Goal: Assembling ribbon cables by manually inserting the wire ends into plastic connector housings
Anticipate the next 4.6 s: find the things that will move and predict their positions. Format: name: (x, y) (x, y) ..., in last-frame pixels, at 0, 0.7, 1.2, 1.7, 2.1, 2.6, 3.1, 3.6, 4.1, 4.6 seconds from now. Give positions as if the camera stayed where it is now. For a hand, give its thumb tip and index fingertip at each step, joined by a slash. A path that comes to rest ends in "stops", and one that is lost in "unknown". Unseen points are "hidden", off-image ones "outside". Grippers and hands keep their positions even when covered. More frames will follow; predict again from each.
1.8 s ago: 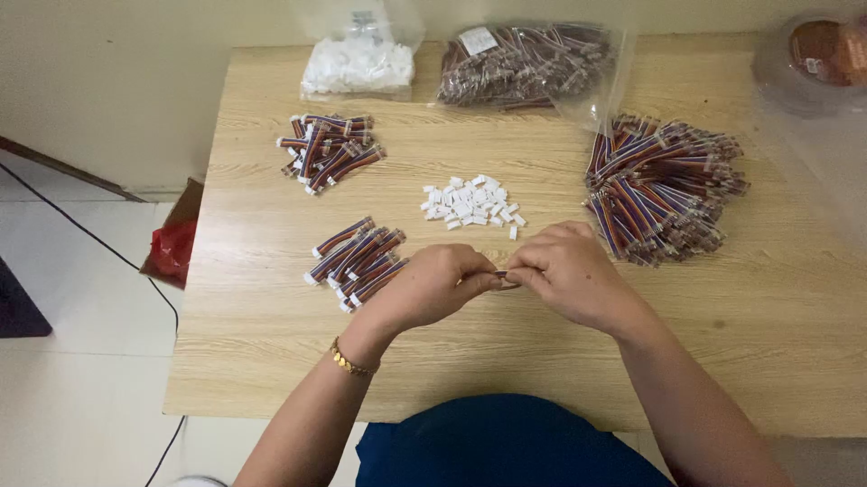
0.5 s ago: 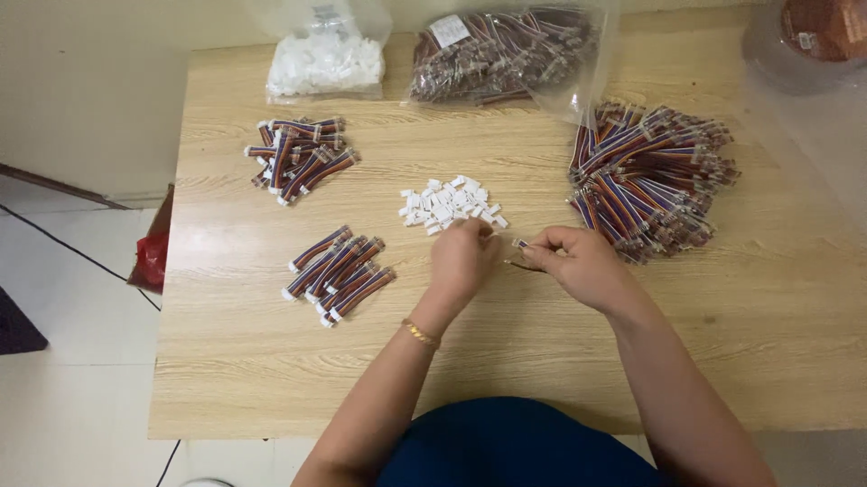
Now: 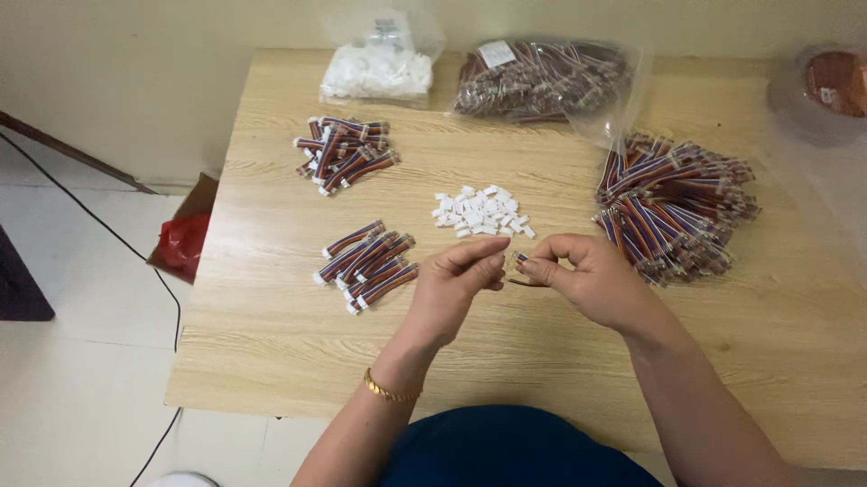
multicolored ribbon cable: (530, 269) (521, 273) (516, 272) stops
white plastic connector housing: (504, 246) (502, 267) (498, 265) (485, 252) (487, 256) stops
left hand: (502, 257)/(503, 239) (498, 273)/(502, 246) (493, 270)/(498, 244) (476, 259)/(486, 236) stops
right hand: (523, 263)/(525, 273) (515, 266)/(515, 275) (514, 267)/(513, 276) (507, 274)/(510, 284) (507, 275)/(510, 286) (505, 272)/(508, 285) (506, 276)/(511, 286) (506, 275)/(512, 285) (503, 271)/(512, 284) (507, 270)/(516, 279)

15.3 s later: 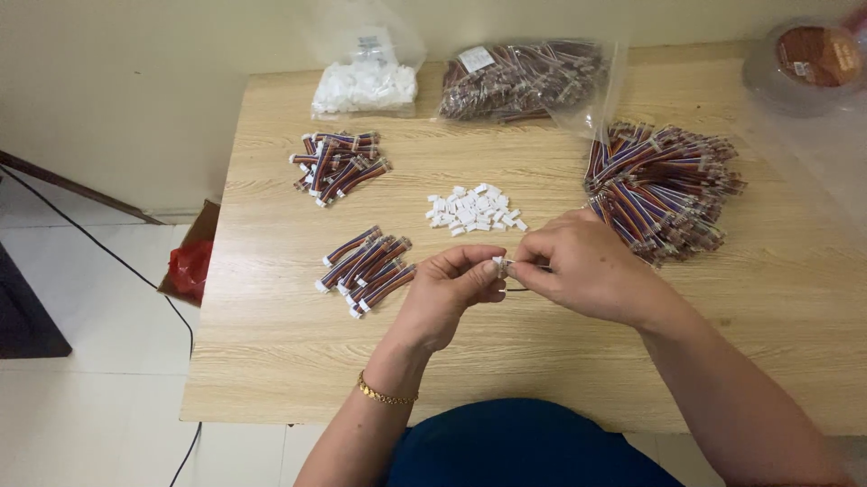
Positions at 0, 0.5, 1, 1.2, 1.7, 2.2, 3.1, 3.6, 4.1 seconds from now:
right hand: (511, 270)/(528, 276) (517, 274)/(527, 280) (512, 272)/(520, 278) (512, 276)/(520, 280) (507, 276)/(518, 287) (509, 280)/(516, 288) (505, 274)/(515, 279) (507, 278)/(508, 286) (506, 270)/(514, 277)

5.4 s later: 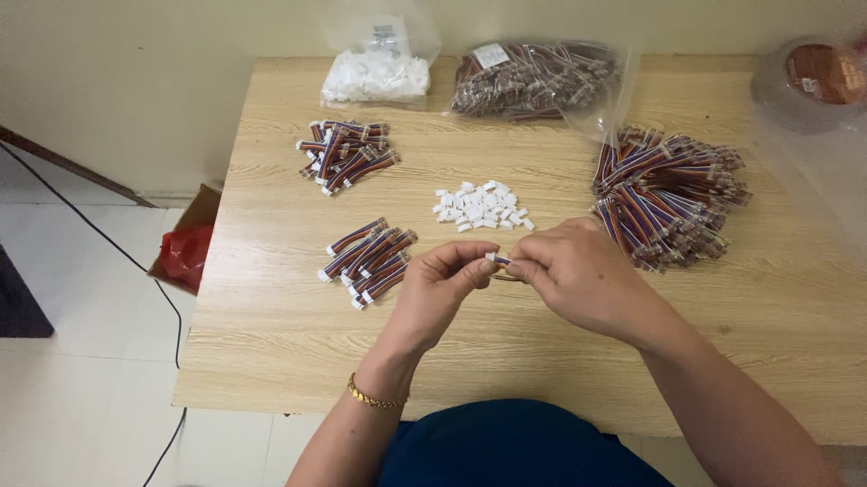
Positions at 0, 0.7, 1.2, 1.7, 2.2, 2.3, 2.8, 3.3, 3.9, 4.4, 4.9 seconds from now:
multicolored ribbon cable: (513, 266) (513, 269) (513, 271) (517, 270) (514, 270) (513, 268) (512, 268) (512, 267) (514, 269) (515, 270) (513, 298)
white plastic connector housing: (490, 257) (491, 259) (491, 262) (495, 260) (488, 258) (487, 257) (493, 257) (493, 257) (494, 259) (497, 260) (495, 286)
left hand: (493, 263)/(493, 246) (492, 266)/(492, 252) (490, 265)/(496, 258) (495, 265)/(499, 262) (487, 259)/(494, 261) (486, 258)/(495, 260) (493, 260)/(498, 259) (490, 262)/(494, 259) (495, 265)/(497, 262) (496, 264)/(500, 262) (494, 291)/(499, 288)
right hand: (510, 265)/(523, 278) (514, 270)/(513, 272) (516, 265)/(512, 273) (514, 269)/(515, 271) (512, 252)/(504, 267) (512, 256)/(507, 269) (513, 273)/(509, 278) (514, 267)/(519, 278) (515, 267)/(523, 277) (519, 272)/(516, 276) (516, 299)/(511, 304)

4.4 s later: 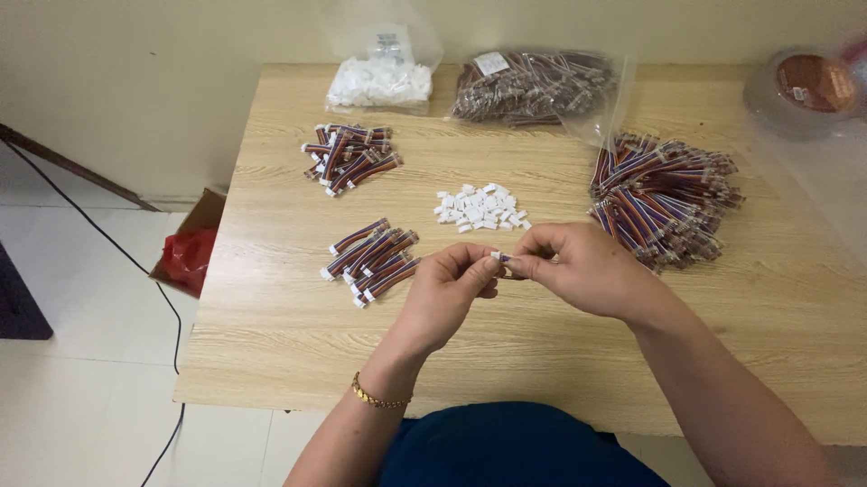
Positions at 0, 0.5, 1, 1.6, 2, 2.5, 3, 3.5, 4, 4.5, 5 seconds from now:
multicolored ribbon cable: (513, 265) (511, 291) (510, 292) (509, 296) (512, 302) (511, 295) (511, 300) (513, 299) (513, 298) (522, 290) (520, 292)
white plastic connector housing: (496, 256) (494, 281) (494, 283) (492, 283) (496, 292) (490, 283) (492, 289) (493, 288) (494, 287) (483, 281) (484, 283)
left hand: (495, 259)/(499, 258) (493, 286)/(498, 283) (493, 288)/(495, 288) (489, 287)/(495, 286) (496, 296)/(499, 294) (491, 285)/(496, 285) (494, 292)/(497, 290) (495, 295)/(496, 290) (495, 290)/(504, 292) (478, 280)/(489, 288) (480, 283)/(493, 294)
right hand: (517, 265)/(514, 270) (514, 291)/(510, 297) (514, 292)/(512, 298) (512, 297)/(508, 301) (513, 304)/(516, 306) (510, 301)/(508, 305) (519, 307)/(523, 323) (518, 298)/(515, 304) (521, 299)/(515, 310) (538, 300)/(535, 294) (525, 297)/(526, 293)

